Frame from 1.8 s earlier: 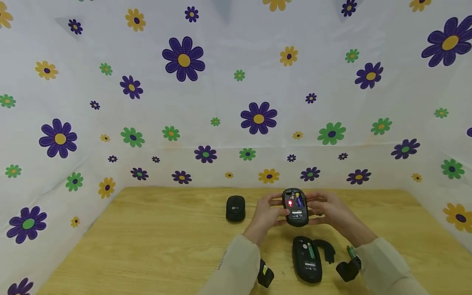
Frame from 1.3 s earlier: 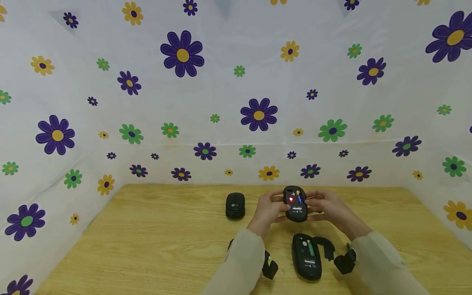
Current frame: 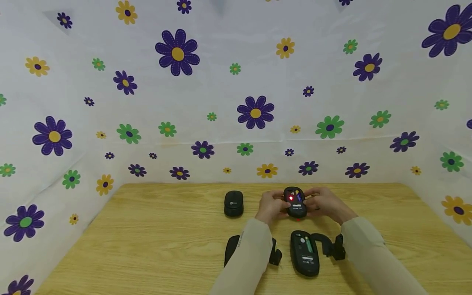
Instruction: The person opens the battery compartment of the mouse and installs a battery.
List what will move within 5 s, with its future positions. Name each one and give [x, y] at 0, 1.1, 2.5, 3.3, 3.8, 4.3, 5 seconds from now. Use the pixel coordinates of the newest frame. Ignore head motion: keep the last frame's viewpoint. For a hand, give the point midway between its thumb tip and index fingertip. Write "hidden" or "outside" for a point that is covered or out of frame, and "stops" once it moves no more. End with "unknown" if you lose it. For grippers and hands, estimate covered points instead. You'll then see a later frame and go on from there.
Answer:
black wireless mouse: [232, 248] [232, 248] [232, 248] [232, 248] [232, 248] [232, 248] [226, 260]
left hand: [288, 197] [287, 199] [261, 192] [244, 207] [238, 216] [230, 225] [229, 240]
right hand: [303, 198] [305, 199] [292, 193] [268, 207] [257, 221] [252, 233] [247, 241]

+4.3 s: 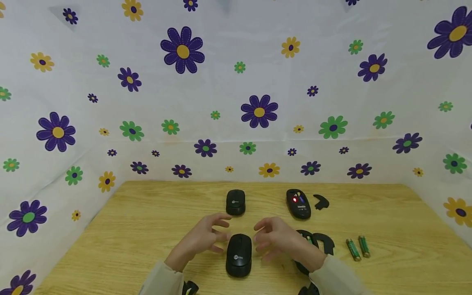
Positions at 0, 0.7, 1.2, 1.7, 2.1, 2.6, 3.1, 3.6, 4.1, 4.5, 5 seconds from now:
black wireless mouse: [239, 255] [237, 255] [238, 249] [242, 243] [247, 240] [254, 237] [257, 237] [259, 234] [261, 228] [259, 229] [260, 237]
left hand: [233, 224] [231, 239] [233, 239] [235, 232] [240, 228] [247, 225] [247, 229] [251, 230] [256, 231] [256, 224] [256, 225]
right hand: [254, 231] [250, 240] [248, 237] [251, 232] [256, 228] [261, 225] [267, 225] [268, 228] [266, 229] [264, 230] [262, 219]

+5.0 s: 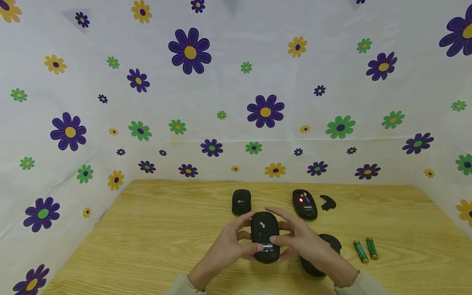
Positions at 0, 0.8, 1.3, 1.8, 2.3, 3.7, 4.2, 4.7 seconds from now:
black wireless mouse: [265, 237] [265, 247] [266, 247] [266, 248] [265, 246] [260, 244] [249, 243] [245, 241]
black battery cover: [269, 219] [270, 227] [270, 227] [270, 227] [270, 224] [271, 208] [278, 214] [279, 224]
left hand: [261, 224] [263, 233] [263, 233] [263, 234] [263, 233] [257, 230] [247, 229] [243, 228]
right hand: [268, 219] [266, 226] [265, 227] [265, 226] [264, 225] [272, 207] [279, 208] [279, 219]

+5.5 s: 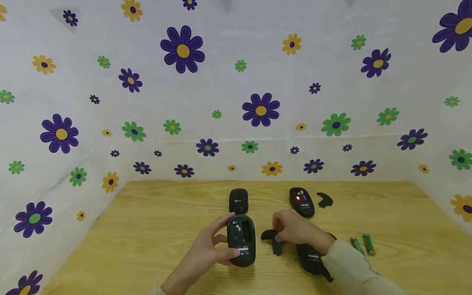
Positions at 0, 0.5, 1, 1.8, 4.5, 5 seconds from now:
green AA battery: [369, 244] [369, 244] [369, 244] [369, 244] [367, 235] [350, 224]
right hand: [275, 233] [280, 223] [300, 216] [336, 216] [357, 226] [343, 214]

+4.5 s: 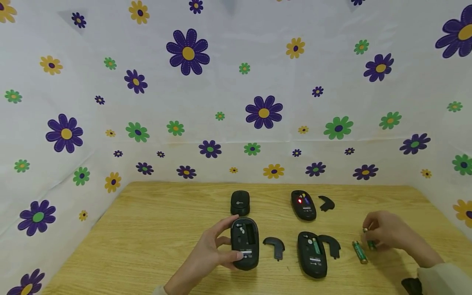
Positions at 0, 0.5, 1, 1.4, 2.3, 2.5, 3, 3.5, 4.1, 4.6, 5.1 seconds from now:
black wireless mouse: [245, 244] [249, 244] [253, 241] [259, 241] [263, 241] [265, 241] [268, 241] stops
green AA battery: [369, 238] [352, 227] [333, 219] [322, 217] [301, 218] [296, 218] [287, 221] [279, 226] [277, 232] stops
left hand: [243, 231] [246, 231] [251, 228] [256, 228] [260, 228] [262, 229] [265, 229] stops
right hand: [359, 230] [345, 218] [327, 210] [316, 208] [297, 208] [293, 208] [285, 209] [277, 213] [276, 215] [271, 218] [269, 220]

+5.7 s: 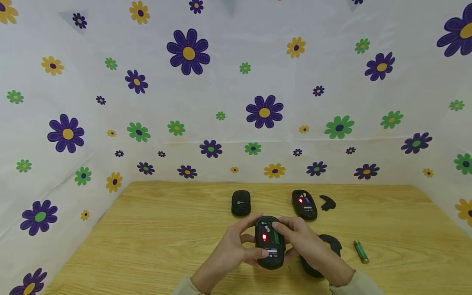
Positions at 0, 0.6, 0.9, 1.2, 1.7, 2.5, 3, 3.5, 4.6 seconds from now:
black wireless mouse: [270, 243] [268, 244] [266, 243] [259, 241] [251, 238] [245, 245] [245, 249] stops
green AA battery: [276, 235] [274, 234] [272, 233] [265, 232] [256, 229] [250, 237] [250, 241] stops
left hand: [267, 229] [266, 230] [263, 229] [256, 228] [246, 226] [240, 236] [240, 239] [239, 239] [228, 203]
right hand: [269, 224] [269, 231] [267, 230] [261, 227] [260, 222] [255, 233] [254, 237] [256, 235] [259, 194]

